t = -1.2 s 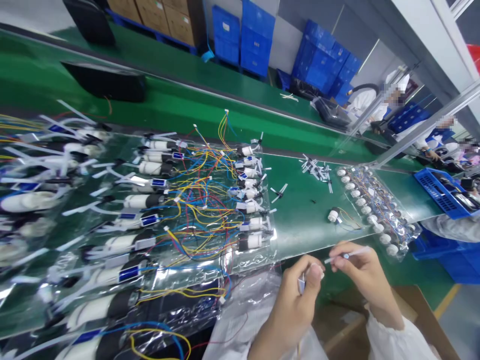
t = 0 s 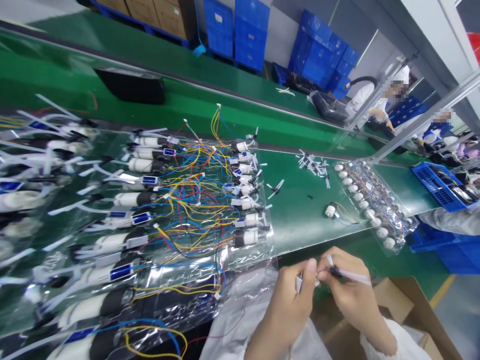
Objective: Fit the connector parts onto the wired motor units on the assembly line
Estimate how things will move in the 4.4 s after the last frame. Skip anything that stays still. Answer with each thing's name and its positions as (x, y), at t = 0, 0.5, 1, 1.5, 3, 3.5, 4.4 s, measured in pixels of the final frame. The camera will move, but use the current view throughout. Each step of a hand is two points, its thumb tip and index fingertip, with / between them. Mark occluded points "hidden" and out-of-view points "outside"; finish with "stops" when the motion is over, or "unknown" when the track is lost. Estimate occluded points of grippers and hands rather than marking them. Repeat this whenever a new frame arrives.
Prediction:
white wired motor unit: (309, 280) (306, 277) (316, 283) (315, 279) (338, 266) (321, 266) (317, 270)
black connector with white strips: (335, 270) (327, 270) (331, 265) (331, 256) (350, 254) (327, 261) (324, 264)
left hand: (314, 259)/(315, 291) (313, 258)/(317, 283) (316, 272)/(320, 285) (320, 262)/(322, 286) (320, 271)/(323, 253) (309, 264)/(325, 257) (304, 267)/(317, 266)
right hand: (317, 267)/(320, 285) (319, 267)/(318, 289) (310, 291)/(316, 288) (334, 254)/(328, 252) (346, 250)/(343, 251) (321, 261)/(318, 265) (318, 261)/(316, 273)

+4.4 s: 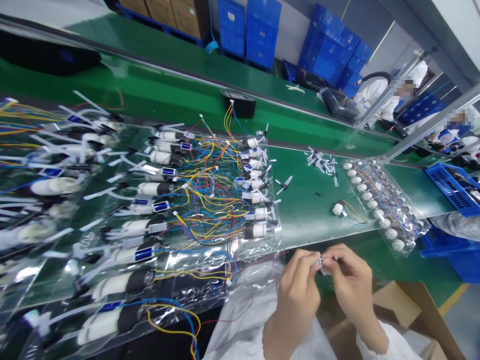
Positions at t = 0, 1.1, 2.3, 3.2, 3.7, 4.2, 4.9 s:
white wired motor unit: (323, 266) (326, 266) (323, 248) (257, 250) stops
black connector with white strips: (330, 260) (333, 266) (347, 232) (274, 244) stops
white wired motor unit: (338, 209) (338, 209) (338, 209) (338, 209) (338, 209) (337, 209) (332, 222)
left hand: (311, 261)/(324, 261) (319, 262)/(324, 268) (233, 301)/(252, 332) (198, 255)/(193, 235) unknown
right hand: (325, 257)/(323, 268) (335, 260)/(329, 269) (358, 231)/(358, 230) (273, 239)/(263, 228) (331, 211)/(331, 195) (363, 224)/(361, 223) (340, 314)/(342, 329)

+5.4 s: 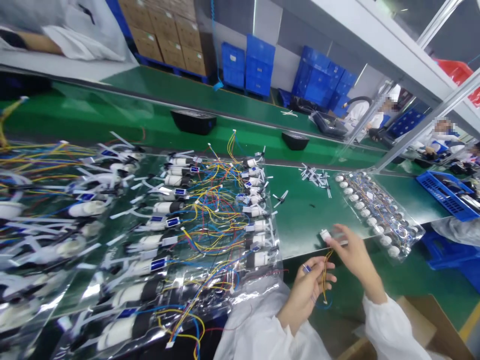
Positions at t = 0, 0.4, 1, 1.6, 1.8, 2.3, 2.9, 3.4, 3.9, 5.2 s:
white wired motor unit: (327, 238) (329, 268) (310, 270) (311, 274) (309, 275) (310, 279) (312, 282) (313, 281) (316, 265) (314, 267)
black connector with white strips: (281, 199) (281, 199) (281, 199) (328, 256) (320, 266) (319, 271) (323, 278) (333, 271) (337, 253) (324, 264)
left hand: (327, 260)/(326, 262) (330, 267)/(328, 256) (324, 257)/(318, 260) (305, 254)/(317, 274) (302, 253)/(310, 276) (307, 252)/(309, 276) (316, 262)/(311, 286) (320, 266)/(317, 280) (319, 264)/(318, 261) (305, 267)/(319, 255)
right hand: (331, 239)/(332, 233) (326, 274)/(321, 265) (282, 204)/(279, 204) (326, 255)/(322, 256) (315, 269)/(312, 271) (314, 270)/(313, 278) (330, 274)/(319, 287) (320, 277)/(319, 278) (334, 253)/(337, 255) (321, 267)/(318, 267)

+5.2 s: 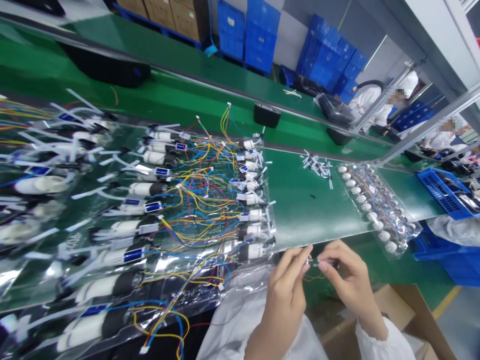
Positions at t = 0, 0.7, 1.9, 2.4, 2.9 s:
white wired motor unit: (312, 263) (311, 266) (316, 272) (334, 296) (319, 281)
black connector with white strips: (323, 261) (319, 263) (323, 269) (339, 289) (331, 274)
left hand: (303, 264)/(319, 253) (304, 263)/(314, 263) (305, 269)/(317, 274) (322, 300)/(327, 293) (259, 293)/(268, 302)
right hand: (319, 264)/(317, 265) (316, 262)/(314, 267) (327, 266)/(317, 275) (329, 289)/(332, 299) (337, 267)/(333, 277)

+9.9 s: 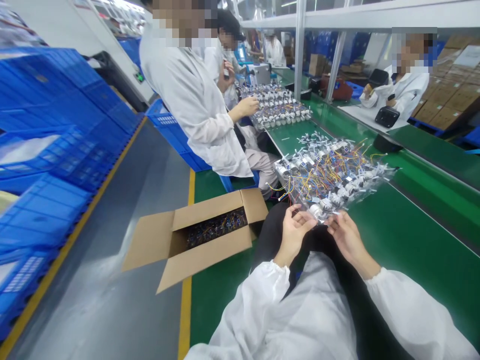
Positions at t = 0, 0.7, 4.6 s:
clear tray of motors with connectors: (334, 175) (332, 178) (400, 197)

